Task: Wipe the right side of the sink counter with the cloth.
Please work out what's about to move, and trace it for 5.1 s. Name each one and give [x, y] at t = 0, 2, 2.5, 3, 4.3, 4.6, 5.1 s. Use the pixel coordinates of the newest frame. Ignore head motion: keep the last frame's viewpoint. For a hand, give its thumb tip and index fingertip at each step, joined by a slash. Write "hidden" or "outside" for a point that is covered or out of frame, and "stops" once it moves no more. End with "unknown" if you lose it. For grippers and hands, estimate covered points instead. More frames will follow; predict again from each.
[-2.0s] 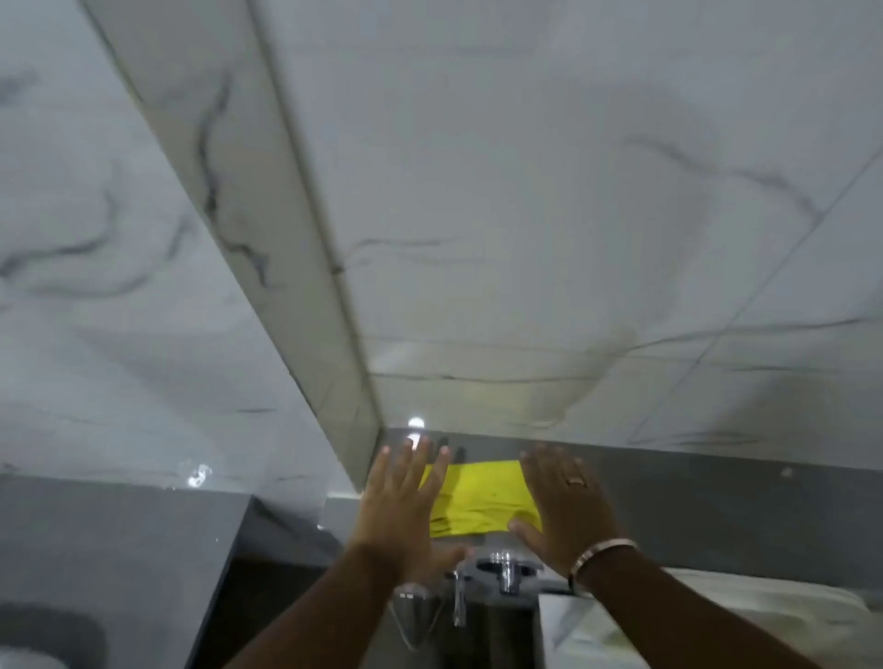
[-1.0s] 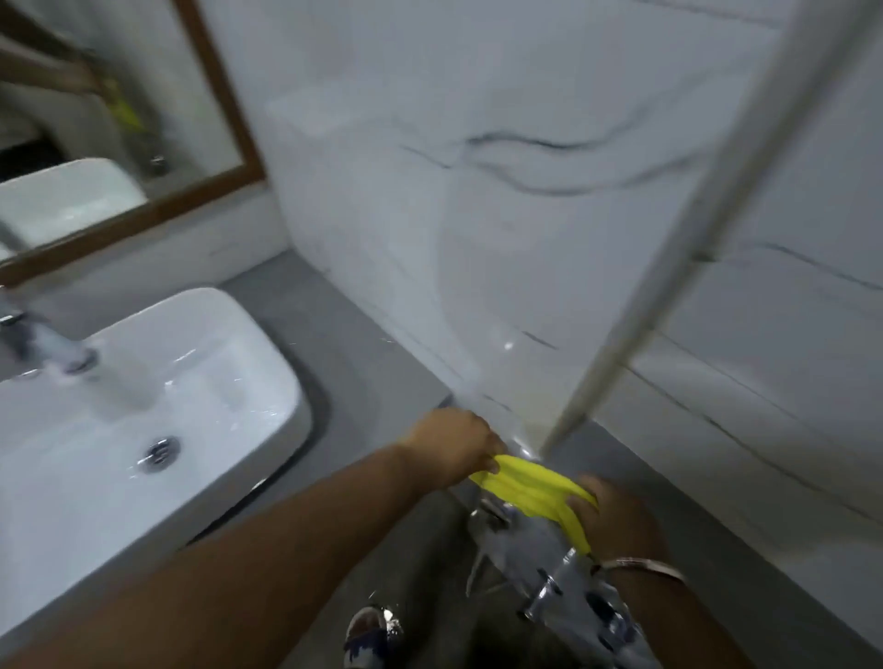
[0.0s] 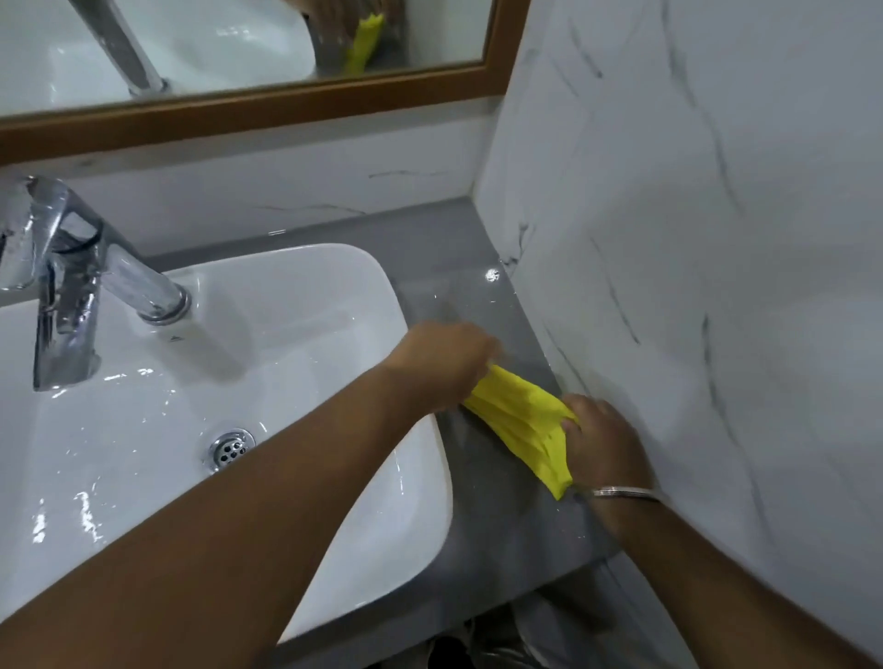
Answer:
yellow cloth: [524, 422] [485, 356] [515, 392] [504, 419] [428, 600] [370, 608] [322, 622]
left hand: [485, 365]/[486, 354] [466, 495]/[441, 370] [471, 499]/[446, 374] [474, 502]/[451, 377] outside outside outside
right hand: [571, 419]/[565, 398] [441, 363]/[432, 327] [490, 379]/[480, 347] [470, 422]/[453, 387] [390, 592]/[412, 545] [365, 616]/[406, 560] [317, 648]/[348, 589]

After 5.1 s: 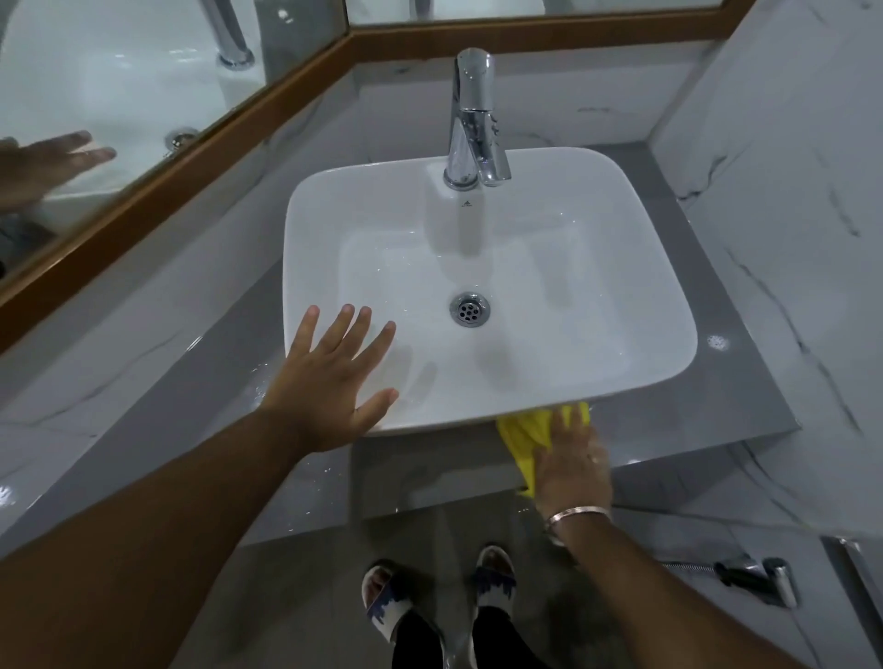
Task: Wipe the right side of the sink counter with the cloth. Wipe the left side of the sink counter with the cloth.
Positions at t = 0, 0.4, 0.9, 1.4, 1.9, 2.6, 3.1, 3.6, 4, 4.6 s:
yellow cloth: [542, 440] [396, 484] [384, 496] [600, 436] [369, 473] [309, 500] [213, 484] [187, 469] [127, 502] [189, 451]
left hand: [395, 385]/[387, 325] [393, 387]/[385, 326] [390, 386]/[385, 326] [390, 386]/[387, 325] [201, 418]/[162, 374] [278, 524]/[245, 485] [235, 495]/[198, 475] [252, 470]/[232, 430] [192, 478]/[145, 445] [244, 415]/[205, 397]
right hand: [540, 456]/[553, 426] [424, 493]/[422, 450] [394, 526]/[391, 478] [596, 454]/[613, 423] [348, 506]/[369, 460] [249, 482]/[256, 403] [259, 442]/[261, 410] [262, 435]/[255, 405] [263, 439]/[250, 403] [263, 437]/[245, 403]

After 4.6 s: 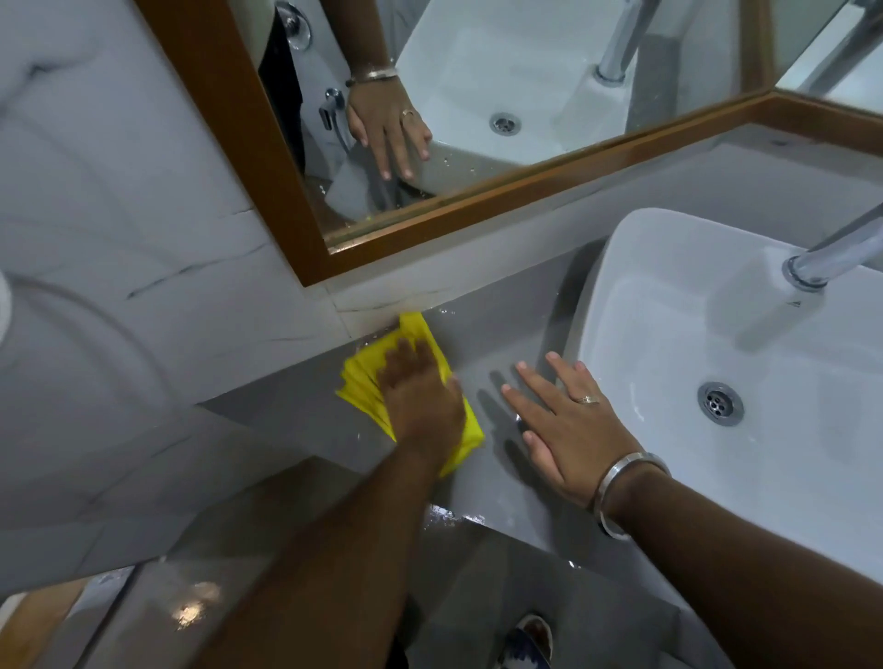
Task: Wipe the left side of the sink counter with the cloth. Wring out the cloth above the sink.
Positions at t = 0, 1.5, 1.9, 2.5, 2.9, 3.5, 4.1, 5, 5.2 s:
yellow cloth: [410, 390] [394, 411] [383, 415] [541, 511] [509, 498] [601, 517] outside [882, 408] [857, 414]
left hand: [468, 386]/[440, 352] [440, 406]/[412, 370] [423, 408]/[389, 377] [498, 525]/[486, 474] [470, 501]/[507, 445] [571, 509]/[560, 470] outside [820, 412]/[808, 363] [779, 387]/[784, 384]
right hand: [530, 431]/[515, 387] [531, 429]/[515, 386] [536, 429]/[518, 385] [620, 571]/[593, 521] [535, 597]/[564, 522] [643, 557]/[651, 520] outside outside [850, 448]/outside

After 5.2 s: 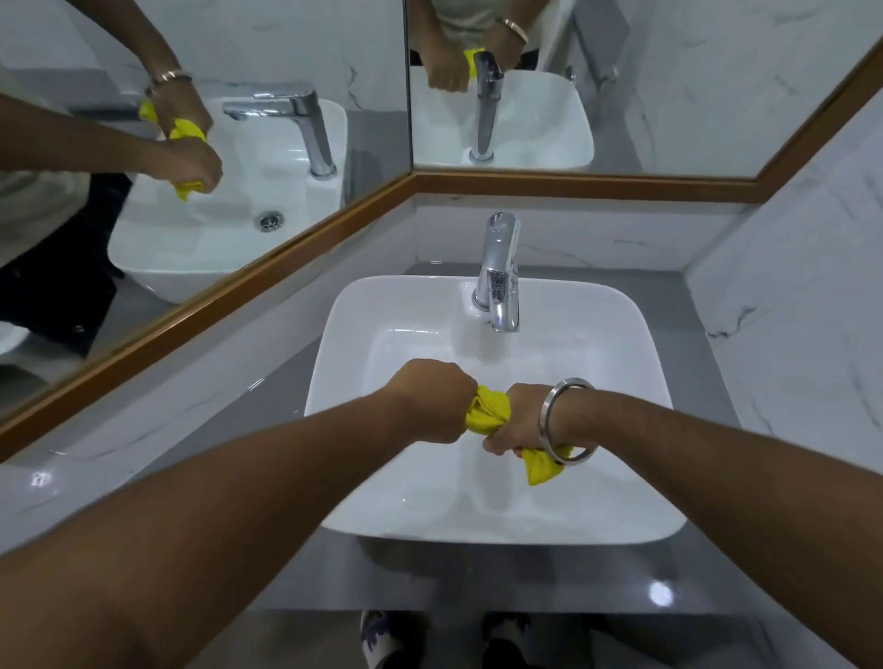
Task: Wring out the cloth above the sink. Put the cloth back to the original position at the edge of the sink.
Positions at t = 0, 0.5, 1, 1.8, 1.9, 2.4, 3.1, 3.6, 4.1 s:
yellow cloth: [495, 415] [493, 423] [495, 413] [493, 419] [494, 412] [475, 401] [619, 429] outside outside
left hand: [451, 408]/[447, 408] [529, 439]/[506, 452] [540, 428]/[509, 429] [475, 420]/[462, 422] [475, 416]/[462, 411] [450, 368]/[440, 388] [572, 396]/[572, 378] [808, 560]/[784, 527] outside
right hand: [491, 446]/[511, 448] [536, 408]/[520, 401] [498, 378]/[478, 372] [497, 428]/[512, 419] [497, 443]/[508, 416] [521, 373]/[518, 380] [692, 431]/[693, 420] outside outside

